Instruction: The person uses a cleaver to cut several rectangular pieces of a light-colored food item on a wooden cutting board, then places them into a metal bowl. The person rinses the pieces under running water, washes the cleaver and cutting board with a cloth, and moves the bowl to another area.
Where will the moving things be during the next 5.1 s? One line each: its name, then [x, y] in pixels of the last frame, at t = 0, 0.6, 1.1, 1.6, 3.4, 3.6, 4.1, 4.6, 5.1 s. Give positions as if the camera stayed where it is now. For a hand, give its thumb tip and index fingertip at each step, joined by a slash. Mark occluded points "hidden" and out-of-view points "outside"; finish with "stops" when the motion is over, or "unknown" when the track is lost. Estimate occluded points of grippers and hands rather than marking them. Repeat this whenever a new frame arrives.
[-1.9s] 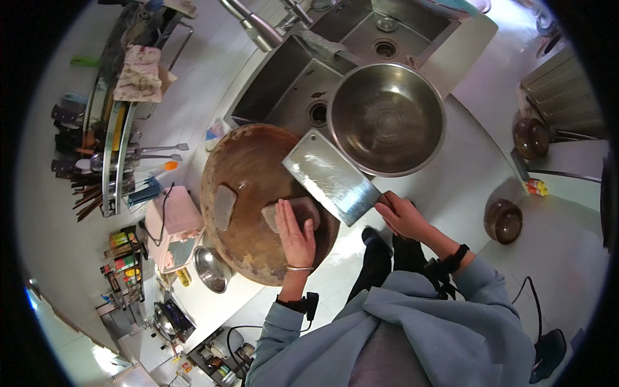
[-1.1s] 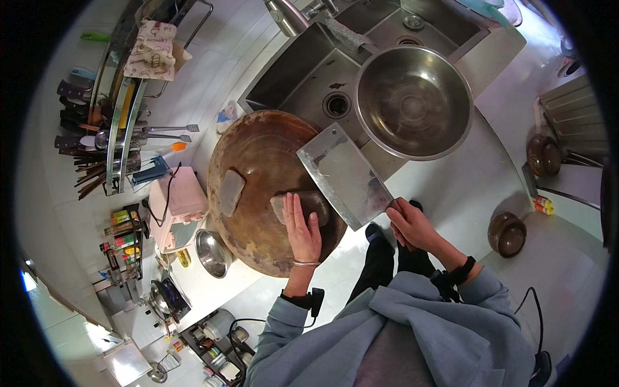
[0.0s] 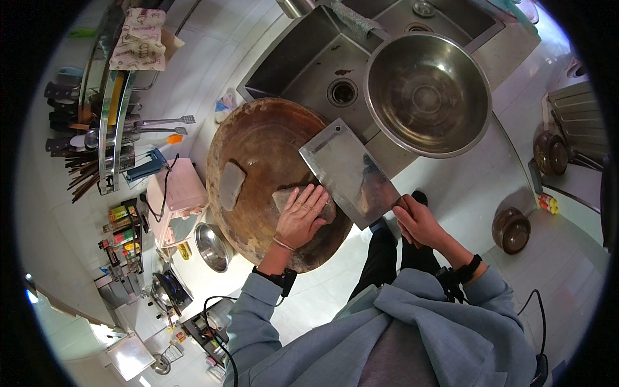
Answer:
steel cleaver with wooden handle: [354, 178] [344, 169] [350, 185] [343, 177] [334, 181] [335, 181] [344, 191] [348, 197] [329, 184]
left hand: [326, 219]/[326, 193] [328, 219]/[328, 192] [329, 219]/[328, 191] [311, 223]/[311, 196] [328, 225]/[344, 205] [306, 214]/[310, 189] [314, 218]/[305, 192] [317, 202]/[287, 189] unknown
right hand: [395, 208]/[399, 215] [383, 199]/[387, 204] [390, 219]/[395, 222] [381, 210]/[387, 213] [373, 221]/[385, 217] [371, 216]/[378, 219] [378, 228]/[385, 230] [382, 237]/[391, 232] [363, 220]/[375, 219]

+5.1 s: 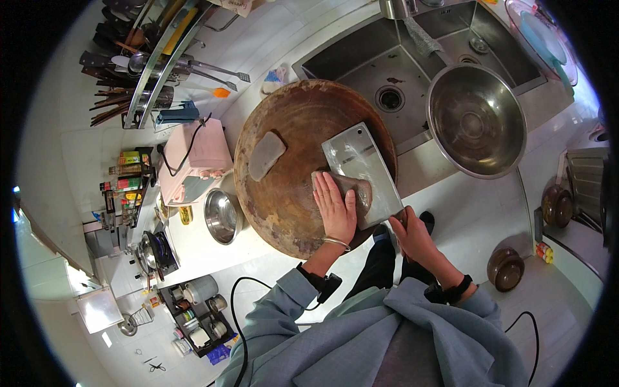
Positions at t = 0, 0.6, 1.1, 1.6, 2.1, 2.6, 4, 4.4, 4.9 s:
steel cleaver with wooden handle: [366, 179] [357, 179] [363, 190] [351, 179] [358, 196] [354, 198] [330, 234] [336, 229] [370, 143]
thin gray-brown food slice: hidden hidden hidden hidden hidden hidden [334, 208] [300, 184] [297, 205]
right hand: [391, 220]/[400, 223] [383, 217]/[392, 217] [390, 228]/[399, 228] [380, 215]/[390, 215] [384, 233]/[395, 234] [377, 236]/[389, 239] [352, 250]/[364, 249] [367, 258]/[377, 254] [403, 177]/[411, 177]

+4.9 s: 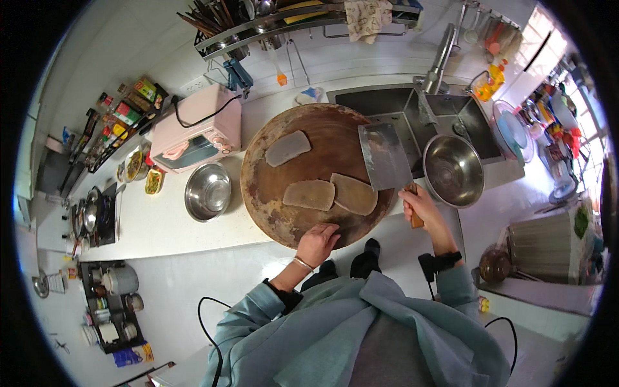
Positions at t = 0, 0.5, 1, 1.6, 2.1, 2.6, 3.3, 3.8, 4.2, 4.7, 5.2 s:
steel cleaver with wooden handle: [387, 161] [354, 136] [342, 140] stops
thick gray-brown food slab: [354, 194] [352, 194] [360, 183] [388, 169] [447, 166] [446, 165] [446, 165] [441, 168] [439, 167] [441, 170] [356, 181]
thin gray-brown food slice: [309, 194] [309, 194] [309, 194] [309, 194] [309, 194] [308, 196] [298, 197] [320, 181] [324, 177] [302, 191] [296, 191]
left hand: [337, 236]/[335, 226] [340, 201]/[339, 202] [346, 191]/[342, 183] [385, 189]/[376, 159] [356, 198]/[358, 194] [300, 209]/[297, 188] [288, 209]/[285, 194] [311, 187]/[311, 178] [309, 183]/[311, 177] [306, 183]/[302, 174] [341, 173]/[356, 168]
right hand: [400, 191]/[405, 195] [376, 159]/[378, 159] [361, 164]/[371, 162] [395, 173]/[391, 165] [456, 161]/[450, 158] [451, 188]/[453, 182] [463, 193]/[473, 179] [434, 176]/[445, 178] [435, 175]/[439, 170] [445, 168]/[444, 163] [378, 185]/[374, 177]

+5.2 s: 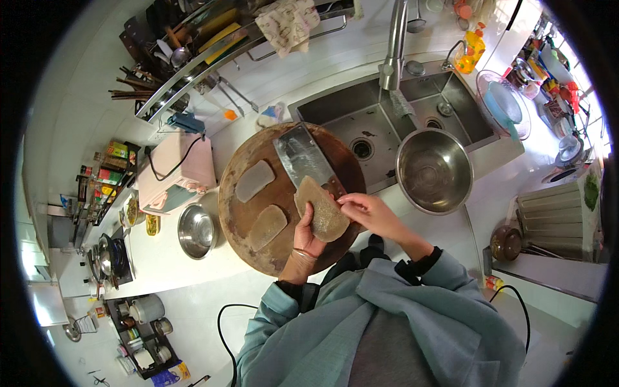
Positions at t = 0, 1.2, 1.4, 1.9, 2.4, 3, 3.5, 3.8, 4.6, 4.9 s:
steel cleaver with wooden handle: [306, 163] [368, 155] [384, 164] [387, 177] [380, 181] [374, 188] [368, 192] stops
thick gray-brown food slab: [321, 209] [335, 205] [336, 198] [332, 199] [327, 199] [326, 197] [327, 199] [327, 198] hidden hidden
left hand: [305, 202]/[323, 191] [326, 203]/[329, 194] [312, 208]/[311, 199] [330, 188]/[320, 180] [317, 190]/[311, 181] [336, 214]/[334, 203] [334, 205]/[322, 184] [337, 198]/[323, 178] unknown
right hand: [344, 211]/[340, 201] [393, 205]/[400, 195] [403, 215]/[411, 205] [400, 229]/[407, 218] [394, 230]/[399, 218] [391, 234]/[391, 221] [385, 233]/[386, 220] stops

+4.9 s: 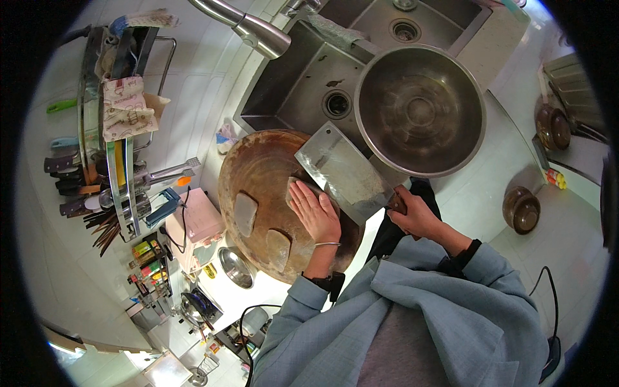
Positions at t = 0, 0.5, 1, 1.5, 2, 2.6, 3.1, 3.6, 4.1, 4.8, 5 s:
steel cleaver with wooden handle: [348, 176] [344, 173] [340, 175] [346, 182] [332, 171] [331, 173] [339, 179] [338, 181] [327, 179] stops
right hand: [391, 213]/[390, 192] [388, 210]/[391, 198] [388, 209]/[392, 198] [395, 212]/[397, 198] [378, 199]/[381, 185] [377, 188]/[372, 179] [384, 197]/[387, 197] [381, 200]/[388, 198] [370, 198]/[377, 195] stops

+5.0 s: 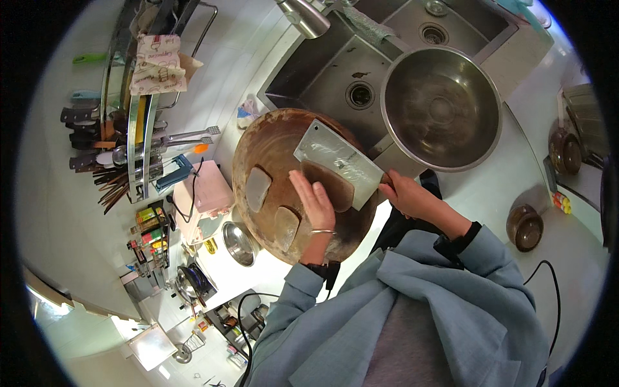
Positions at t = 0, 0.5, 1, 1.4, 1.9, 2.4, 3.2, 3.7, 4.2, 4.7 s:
steel cleaver with wooden handle: [342, 165] [347, 172] [350, 178] [344, 177] [345, 180] [353, 189] [338, 195] [339, 191] [343, 191] [355, 207]
thick gray-brown food slab: [327, 187] [329, 187] [331, 188] [331, 186] [330, 186] [334, 186] hidden hidden hidden [319, 164]
thin translucent brown food slice: hidden hidden hidden hidden hidden hidden hidden [338, 182] [329, 175] [284, 174]
left hand: [317, 184]/[296, 171] [334, 177]/[309, 162] [336, 177]/[310, 161] [337, 175]/[310, 160] [337, 174]/[311, 159] [337, 171]/[313, 154] unknown
right hand: [381, 187]/[387, 184] [386, 194]/[395, 189] [389, 200]/[397, 193] [384, 198]/[392, 194] [382, 202]/[391, 198] [387, 212]/[396, 209] [373, 210]/[382, 206] [375, 206]/[385, 203] [378, 209]/[389, 204] [400, 224]/[409, 222]

